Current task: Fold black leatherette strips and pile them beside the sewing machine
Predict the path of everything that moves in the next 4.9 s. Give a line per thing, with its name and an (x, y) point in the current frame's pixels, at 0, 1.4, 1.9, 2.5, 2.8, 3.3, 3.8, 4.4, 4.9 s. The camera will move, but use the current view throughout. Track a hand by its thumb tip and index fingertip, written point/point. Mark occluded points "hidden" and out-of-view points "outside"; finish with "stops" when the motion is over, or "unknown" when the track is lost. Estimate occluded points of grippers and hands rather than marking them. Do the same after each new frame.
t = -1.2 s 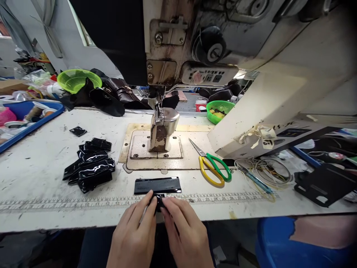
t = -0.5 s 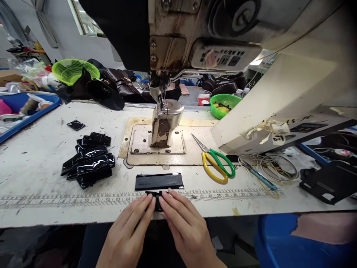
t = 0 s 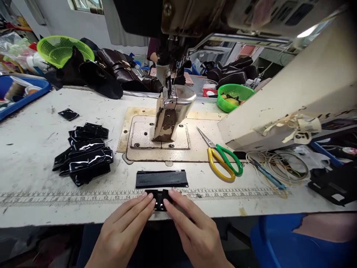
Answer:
folded glossy black leatherette piece: (159, 199) (159, 201) (159, 200) (159, 195) (163, 199) (161, 195) (84, 158) (90, 162) (90, 162)
black leatherette strip: (162, 179) (162, 179) (162, 179) (162, 179) (162, 179) (162, 179) (156, 181) (160, 193) (160, 197)
left hand: (142, 215)/(156, 203) (144, 212)/(157, 203) (144, 213)/(157, 204) (155, 236)/(162, 202) (155, 231)/(162, 203) (149, 228)/(162, 206) (84, 174)/(80, 151) (152, 199)/(161, 183) (151, 210)/(152, 183)
right hand: (178, 210)/(164, 202) (176, 211)/(161, 202) (176, 210)/(160, 200) (167, 230)/(159, 201) (177, 231)/(164, 207) (175, 232)/(163, 212) (174, 188)/(165, 179) (166, 212)/(155, 202) (188, 197)/(176, 184)

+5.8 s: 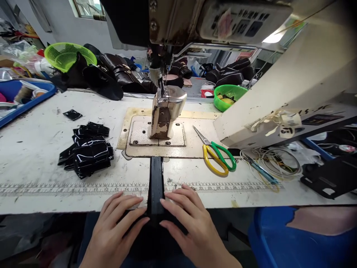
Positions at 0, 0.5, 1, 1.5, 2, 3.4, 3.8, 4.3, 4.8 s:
black leatherette strip: (156, 188) (156, 186) (154, 184) (155, 186) (155, 186) (153, 184) (151, 184) (151, 182) (152, 172)
left hand: (140, 214)/(146, 208) (139, 213)/(148, 213) (139, 213)/(148, 214) (140, 215)/(149, 215) (143, 214)/(151, 215) (137, 214)/(146, 214) (134, 213)/(143, 213) (138, 209)/(145, 197) (148, 176)/(146, 178)
right hand: (166, 215)/(161, 201) (169, 207)/(158, 203) (166, 211)/(156, 203) (167, 214)/(156, 207) (171, 214)/(160, 209) (167, 214)/(156, 208) (162, 214)/(151, 208) (163, 207)/(152, 202) (163, 184)/(161, 187)

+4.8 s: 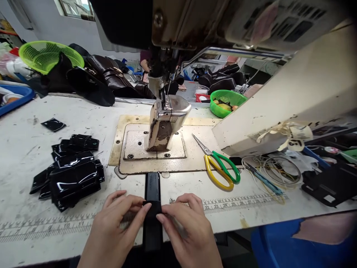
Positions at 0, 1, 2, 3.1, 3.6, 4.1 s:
black leatherette strip: (152, 203) (152, 206) (152, 212) hidden (14, 234) (14, 234)
black leatherette strip: (152, 237) hidden hidden (150, 247) (146, 237) (149, 235)
left hand: (148, 206)/(145, 206) (146, 224)/(146, 220) (149, 267)/(157, 246) unknown
right hand: (165, 212)/(163, 217) (170, 223)/(160, 224) (181, 258)/(170, 247) (175, 240)/(166, 220) (174, 232)/(168, 217) (183, 248)/(166, 236)

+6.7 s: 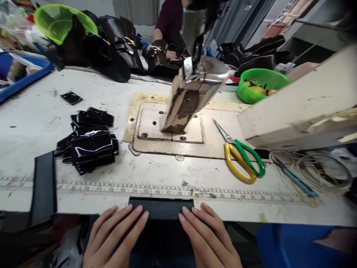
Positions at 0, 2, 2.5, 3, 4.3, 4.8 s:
left hand: (128, 230)/(147, 216) outside outside outside unknown

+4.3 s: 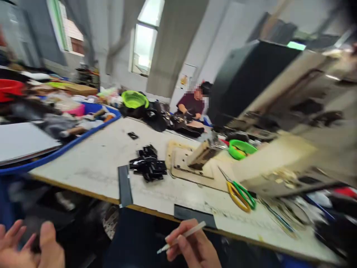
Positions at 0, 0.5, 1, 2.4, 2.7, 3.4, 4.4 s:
white marking pen: hidden hidden (233, 208) (221, 210) (254, 218) (234, 233) (232, 230)

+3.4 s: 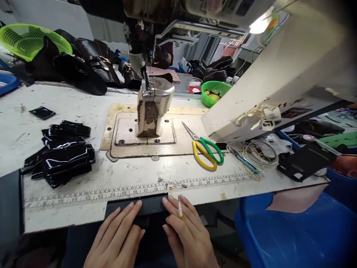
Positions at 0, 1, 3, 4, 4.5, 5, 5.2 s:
black leatherette strip: (139, 207) (140, 207) (137, 206) (138, 206) (138, 205) (144, 187) (143, 186)
white marking pen: (181, 218) (182, 210) (181, 215) (180, 215) (186, 209) (152, 213) (154, 212)
right hand: (170, 224)/(164, 221) (165, 215)/(160, 213) (170, 214)/(160, 209) (170, 214)/(159, 208) (173, 206)/(163, 207) (140, 201)/(133, 208) (144, 201)/(138, 206)

